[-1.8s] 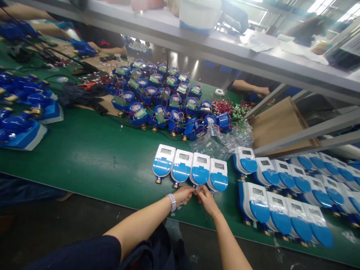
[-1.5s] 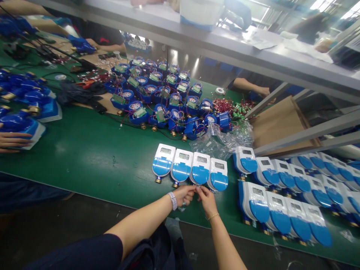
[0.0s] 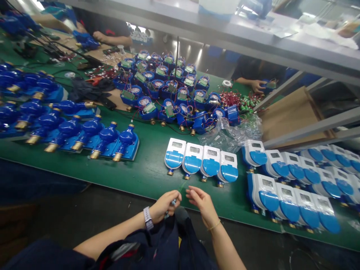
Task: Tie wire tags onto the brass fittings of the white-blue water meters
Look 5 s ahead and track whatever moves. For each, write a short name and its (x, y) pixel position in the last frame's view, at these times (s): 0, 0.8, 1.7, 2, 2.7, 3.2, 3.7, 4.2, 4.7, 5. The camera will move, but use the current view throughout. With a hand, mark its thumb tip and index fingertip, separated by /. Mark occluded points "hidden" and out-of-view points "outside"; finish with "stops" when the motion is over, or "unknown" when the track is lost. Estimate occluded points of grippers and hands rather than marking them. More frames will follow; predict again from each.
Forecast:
wire seal tag: hidden hidden hidden (211, 204) (208, 200) (201, 197) (195, 197) (189, 197) (185, 194) (185, 196)
bunch of wire seal tags: (170, 207) (169, 183) (169, 193) (177, 197) (179, 191) hidden hidden hidden hidden hidden
left hand: (180, 193)/(181, 201) (169, 172)/(172, 177) (169, 181)/(169, 180) (179, 176)/(183, 179) (184, 174)/(184, 173) (186, 174)/(185, 173) (186, 181)/(183, 183) (188, 188)/(185, 189) stops
right hand: (191, 191)/(189, 187) (180, 197)/(182, 199) unknown

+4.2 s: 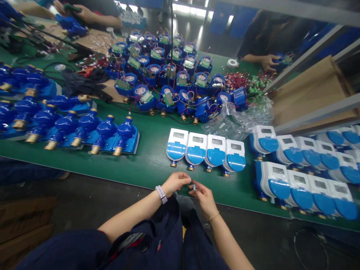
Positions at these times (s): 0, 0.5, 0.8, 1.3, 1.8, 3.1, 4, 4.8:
wire seal tag: (194, 187) (190, 185) (189, 187) (189, 186) (189, 184) (189, 184) (189, 183) (191, 180)
right hand: (193, 188)/(191, 181) (191, 186)/(191, 187) (192, 187)/(193, 185) (190, 187)/(189, 181) (191, 185)/(192, 183) (191, 185)/(191, 182) (192, 184)/(192, 182) (193, 176)/(193, 185)

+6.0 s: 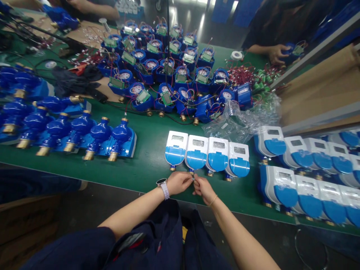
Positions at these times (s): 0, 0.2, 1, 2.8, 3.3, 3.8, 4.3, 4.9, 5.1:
white-blue water meter: (175, 149) (175, 149) (175, 149) (175, 149) (175, 149) (162, 144) (181, 155) stops
white-blue water meter: (196, 152) (196, 152) (196, 152) (202, 152) (216, 139) stops
white-blue water meter: (218, 155) (218, 155) (218, 155) (223, 155) (238, 143) stops
white-blue water meter: (238, 160) (238, 160) (238, 160) (244, 161) (258, 150) (255, 150) stops
wire seal tag: hidden hidden hidden hidden hidden hidden hidden (167, 173) (199, 210)
bunch of wire seal tags: hidden (176, 192) (176, 189) hidden hidden (140, 173) (152, 172) (155, 193) (146, 198)
left hand: (194, 180)/(190, 185) (193, 177)/(191, 185) (193, 173)/(190, 180) (203, 161)/(198, 159) (220, 154)/(211, 149) (143, 150)/(145, 150) (164, 153)/(166, 155) (164, 171)/(171, 176) (156, 172)/(164, 174)
right hand: (195, 173)/(196, 185) (192, 176)/(194, 183) (193, 173)/(195, 181) (248, 166)/(250, 164) (260, 160)/(262, 158) (159, 149)/(174, 133) (183, 157)/(190, 148) (177, 162)/(176, 161) (198, 189)/(197, 191)

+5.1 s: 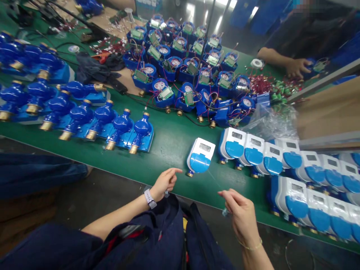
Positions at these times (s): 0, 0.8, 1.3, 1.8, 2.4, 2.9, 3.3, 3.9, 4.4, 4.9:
wire seal tag: (225, 211) (217, 212) (216, 212) (216, 213) (216, 212) (216, 212) (215, 210) stops
bunch of wire seal tags: (166, 194) (175, 193) (175, 191) (175, 186) (174, 185) stops
right hand: (224, 191)/(221, 193) (213, 193)/(211, 201) (212, 191)/(210, 199) (213, 191)/(212, 199) (212, 190)/(211, 198) (214, 190)/(212, 199) (212, 188)/(210, 196) stops

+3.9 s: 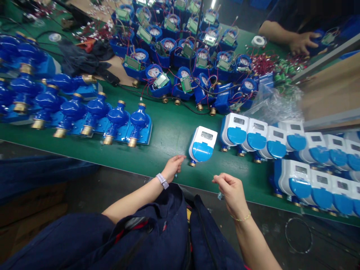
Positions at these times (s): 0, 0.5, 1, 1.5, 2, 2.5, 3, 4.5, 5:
wire seal tag: (220, 196) (220, 196) (219, 195) (199, 180) (198, 182) (193, 180) stops
left hand: (185, 158)/(186, 158) (185, 158)/(186, 158) (184, 157)/(185, 157) (193, 161)/(191, 162) (192, 160)/(190, 161) (192, 177)/(189, 179) (193, 170)/(191, 170) (193, 173)/(191, 174) (194, 179)/(188, 183)
right hand: (214, 175)/(214, 184) (214, 175)/(214, 184) (214, 175)/(214, 183) (195, 161)/(193, 166) (200, 169)/(196, 170) (195, 181)/(190, 179) (193, 182)/(190, 178) (193, 182)/(191, 179) (194, 183)/(193, 180)

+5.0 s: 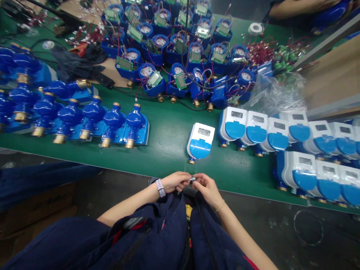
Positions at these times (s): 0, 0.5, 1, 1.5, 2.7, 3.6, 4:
wire seal tag: (192, 179) (193, 176) (194, 172) (194, 167) (192, 164) (192, 162) (194, 160)
left hand: (193, 176)/(187, 181) (194, 174)/(189, 183) (196, 173)/(188, 177) (195, 168)/(191, 176) (191, 163)/(189, 171) (194, 160)/(189, 167) (192, 161)/(191, 164)
right hand: (194, 181)/(193, 178) (193, 174)/(194, 181) (197, 167)/(197, 179) (194, 165)/(195, 174) (193, 163)/(193, 170) (194, 160)/(193, 169) (195, 159)/(195, 169)

